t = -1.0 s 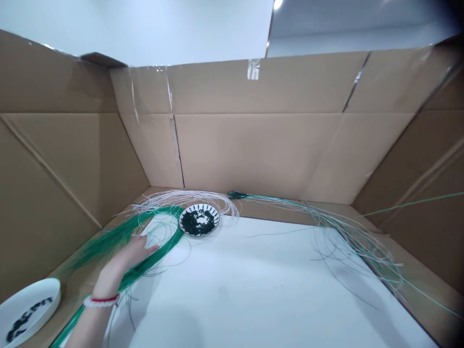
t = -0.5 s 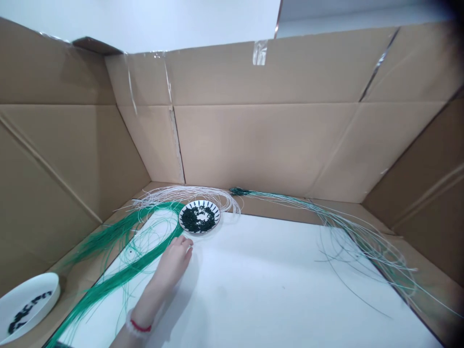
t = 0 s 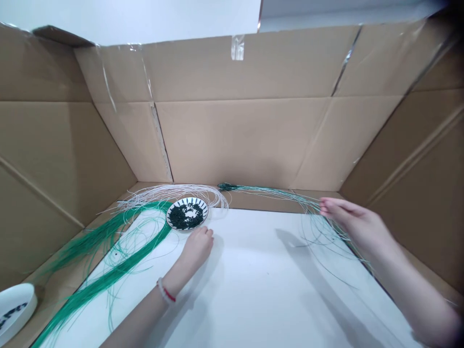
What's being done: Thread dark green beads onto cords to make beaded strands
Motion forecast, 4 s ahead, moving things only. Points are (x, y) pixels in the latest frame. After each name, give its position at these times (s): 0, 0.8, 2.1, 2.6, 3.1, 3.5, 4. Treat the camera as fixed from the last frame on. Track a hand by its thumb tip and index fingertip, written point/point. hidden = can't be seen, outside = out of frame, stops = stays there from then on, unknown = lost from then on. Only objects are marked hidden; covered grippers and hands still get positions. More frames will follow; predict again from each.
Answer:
thin green cord: hidden (230, 229) hidden (337, 208) (299, 230) (256, 333) (302, 274)
left hand: (213, 241)/(212, 233) (235, 233)/(232, 234) (231, 263)/(233, 244) (134, 285)/(139, 272) (118, 231)/(113, 227) (185, 261)/(189, 258) (221, 261)/(225, 269)

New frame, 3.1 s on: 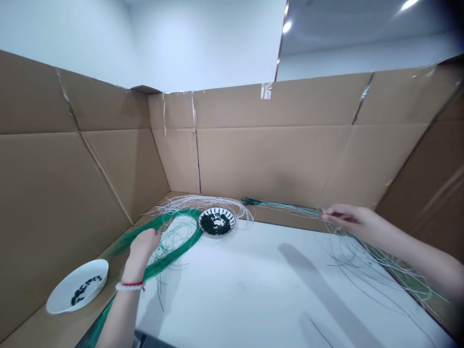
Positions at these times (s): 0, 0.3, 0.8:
thin green cord: (330, 237) (296, 311) (334, 267)
left hand: (165, 228)/(161, 223) (231, 251)/(231, 252) (261, 254)/(265, 260)
right hand: (319, 214)/(325, 225) (277, 242)/(273, 238) (262, 258)/(266, 267)

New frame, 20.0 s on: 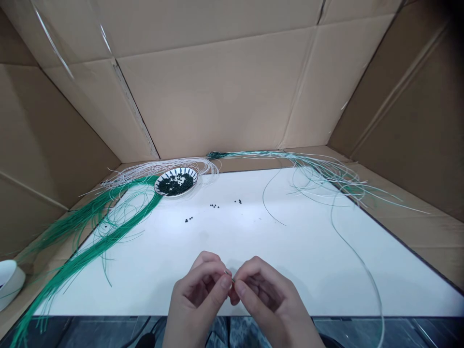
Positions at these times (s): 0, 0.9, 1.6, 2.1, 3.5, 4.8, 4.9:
thin green cord: (378, 295) (372, 288) (357, 250) (368, 254) (372, 259) (265, 298) (261, 297)
pinch of dark green beads: (188, 219) (188, 219) (188, 219) (188, 220) (188, 220) (178, 259) (176, 260)
left hand: (236, 271)/(233, 287) (227, 273)/(226, 286) (191, 220)/(189, 219) (194, 221)/(193, 218) (195, 220)/(193, 218) (179, 253)/(182, 261) (178, 255)/(180, 263)
right hand: (226, 280)/(236, 292) (229, 285)/(236, 292) (233, 254)/(234, 267) (229, 259)/(232, 274) (229, 262)/(232, 275) (180, 260)/(181, 271) (179, 262)/(180, 272)

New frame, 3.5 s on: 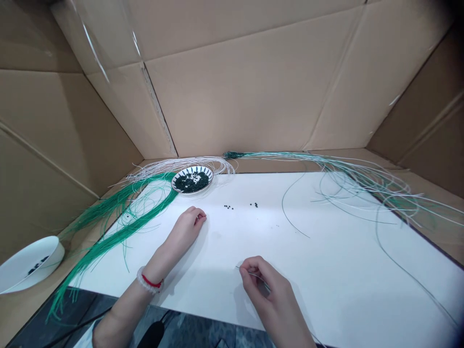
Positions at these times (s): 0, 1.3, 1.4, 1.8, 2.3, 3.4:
thin green cord: (431, 295) (282, 317) (277, 314) (257, 304) (249, 305) (251, 308)
pinch of dark green beads: (201, 217) (167, 251) (163, 251) (147, 252) (135, 256) (136, 259)
left hand: (208, 218)/(206, 216) (191, 251)/(194, 258) (190, 252)/(192, 261) (184, 260)/(186, 267) (180, 265)/(180, 275) (182, 270)/(181, 277)
right hand: (241, 266)/(243, 281) (192, 258)/(192, 269) (191, 260)/(191, 269) (188, 265)/(185, 273) (188, 271)/(183, 280) (191, 277)/(184, 282)

